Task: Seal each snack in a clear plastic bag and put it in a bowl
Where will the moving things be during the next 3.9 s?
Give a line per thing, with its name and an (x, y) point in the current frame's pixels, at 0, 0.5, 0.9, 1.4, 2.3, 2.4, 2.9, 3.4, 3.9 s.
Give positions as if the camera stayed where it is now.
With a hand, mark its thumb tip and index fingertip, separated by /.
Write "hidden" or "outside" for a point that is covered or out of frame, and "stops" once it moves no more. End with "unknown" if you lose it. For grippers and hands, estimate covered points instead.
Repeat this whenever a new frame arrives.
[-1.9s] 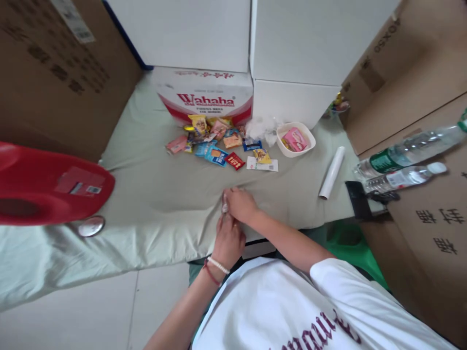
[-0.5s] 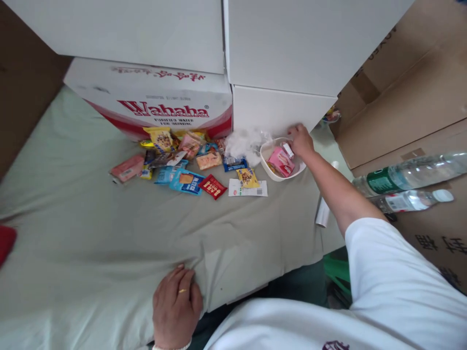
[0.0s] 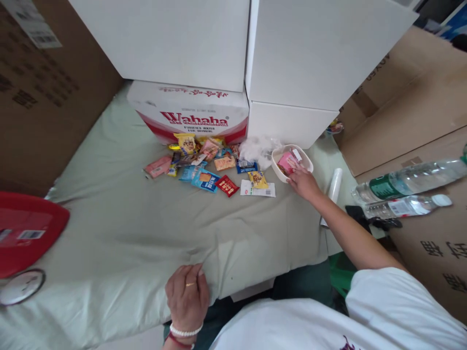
clear plastic bag: (252, 149) (256, 150) (264, 218) (257, 247) (245, 250) (243, 243) (239, 250) (245, 241) (251, 245)
left hand: (200, 271)/(203, 263) (197, 277)/(207, 269) (224, 274)/(226, 271) (260, 260)/(250, 259) unknown
right hand: (289, 180)/(288, 181) (253, 157)/(246, 157) (280, 210)/(281, 208) (271, 243)/(269, 243) (260, 252)/(258, 229) (253, 251)/(249, 233) (262, 229)/(261, 235) (263, 229)/(261, 233) (282, 230)/(280, 231)

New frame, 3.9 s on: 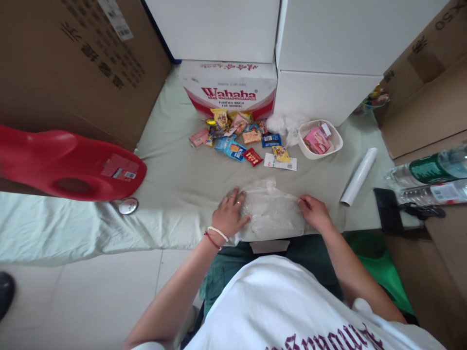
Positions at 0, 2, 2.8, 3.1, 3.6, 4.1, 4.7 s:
clear plastic bag: (269, 209) (270, 206) (275, 211) (274, 211) (268, 205) (263, 200) (263, 207)
left hand: (248, 216)/(245, 193) (252, 200)/(255, 180) (253, 199)/(253, 185) (252, 198)/(252, 184) (243, 192)/(244, 192) (217, 179)/(215, 177) (247, 196)/(244, 181)
right hand: (298, 199)/(296, 201) (368, 104)/(364, 104) (286, 138)/(288, 137) (292, 126)/(292, 126) (263, 223)/(256, 219) (250, 225)/(243, 212) (272, 187)/(267, 177)

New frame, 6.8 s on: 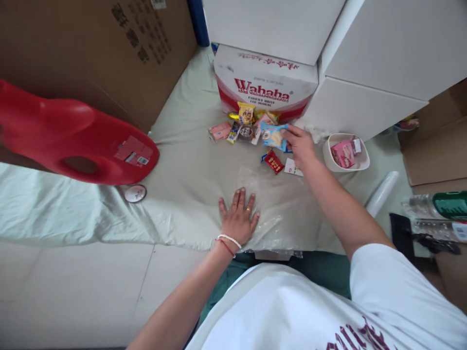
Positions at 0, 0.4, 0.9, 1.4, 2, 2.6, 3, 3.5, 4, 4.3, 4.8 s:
clear plastic bag: (271, 212) (273, 219) (266, 206) (265, 210) (267, 212) (264, 213) (259, 217) (263, 216) (265, 212) (259, 214) (268, 210)
light blue cracker packet: (265, 184) (270, 205) (276, 202) (265, 203) (268, 205) (267, 206) (272, 208) (279, 211) (283, 203) (265, 211) (269, 210)
left hand: (257, 212)/(254, 195) (256, 211)/(249, 192) (255, 211)/(248, 192) (252, 210)/(248, 192) (236, 207)/(240, 195) (231, 218)/(234, 221) (236, 235)/(241, 210) (239, 227)/(243, 209) (237, 244)/(237, 210) (235, 248)/(240, 218) (229, 227)/(232, 228)

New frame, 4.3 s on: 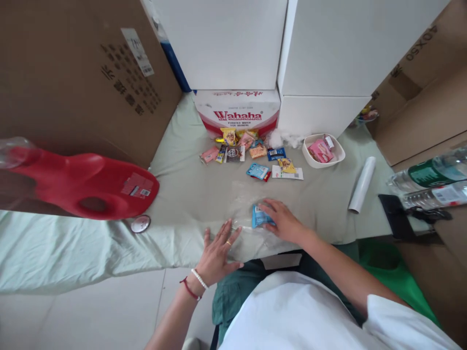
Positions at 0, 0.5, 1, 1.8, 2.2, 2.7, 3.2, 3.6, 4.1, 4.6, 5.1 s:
clear plastic bag: (257, 220) (263, 214) (262, 211) (258, 207) (261, 211) (261, 213) (268, 211) (264, 209) (249, 207) (293, 183) (324, 152)
light blue cracker packet: (261, 216) (265, 214) (265, 214) (261, 213) (262, 214) (260, 212) (266, 210) (263, 209) (249, 207) (293, 183) (324, 152)
left hand: (240, 257)/(240, 227) (229, 237)/(233, 238) (215, 197)/(214, 192) (265, 224)/(270, 216) (253, 218)/(260, 213) (243, 205)/(237, 206) (267, 222)/(272, 212) (265, 229)/(271, 214) (231, 242)/(236, 234) (235, 230)/(238, 225) (236, 230)/(239, 223)
right hand: (266, 224)/(258, 207) (290, 229)/(284, 230) (289, 191)/(284, 190) (271, 213)/(264, 216) (269, 220)/(255, 216) (265, 223)/(252, 221) (280, 220)/(273, 214) (278, 208)/(274, 208) (243, 214)/(249, 203) (303, 186)/(297, 177) (330, 149)/(327, 149)

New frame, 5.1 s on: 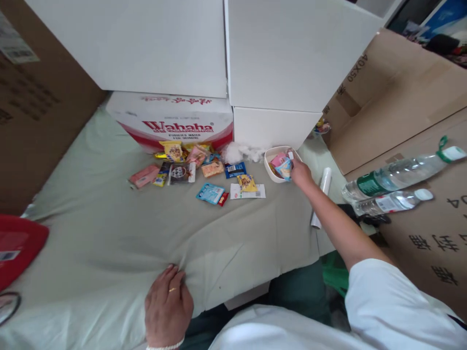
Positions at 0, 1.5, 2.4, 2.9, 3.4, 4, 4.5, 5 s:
clear plastic bag: (285, 168) (295, 168) stops
light blue cracker packet: (285, 168) (295, 168) stops
clear plastic bag: (233, 153) (233, 153) (270, 223) (256, 237) (236, 237) (216, 243) (218, 254) (211, 260)
left hand: (182, 282)/(186, 272) (172, 291)/(172, 283) (221, 264)/(221, 253) (245, 254)/(239, 245) (188, 256)/(184, 262) (189, 269)/(178, 257) (192, 266)/(188, 264) (154, 247)/(145, 253)
right hand: (291, 164)/(288, 164) (249, 167)/(247, 163) (284, 221)/(280, 232) (271, 230)/(265, 241) (275, 235)/(278, 232) (223, 254)/(219, 255) (233, 239)/(238, 240) (248, 232)/(252, 235)

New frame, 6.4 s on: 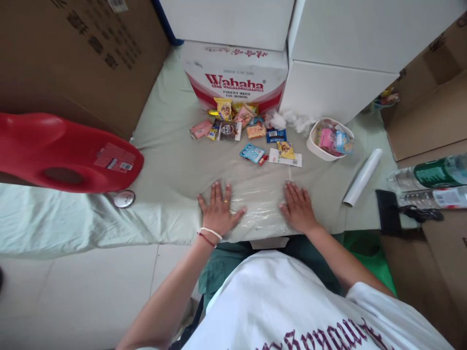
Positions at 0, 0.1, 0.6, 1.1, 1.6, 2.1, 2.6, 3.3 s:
peach-pink snack packet: (244, 115) (244, 115) (244, 115) (244, 115) (243, 114) (268, 124) (254, 196) (282, 188)
left hand: (244, 206)/(229, 184) (243, 207)/(227, 186) (224, 199)/(226, 191) (240, 197)/(238, 181) (240, 198)/(238, 182) (240, 197)/(236, 180) (234, 194)/(236, 179) (232, 201)/(228, 184)
right hand: (275, 207)/(277, 189) (286, 201)/(287, 187) (229, 242)/(222, 226) (271, 225)/(264, 215) (255, 116)/(256, 116) (270, 127)/(274, 123) (270, 199)/(257, 198) (288, 196)/(279, 187)

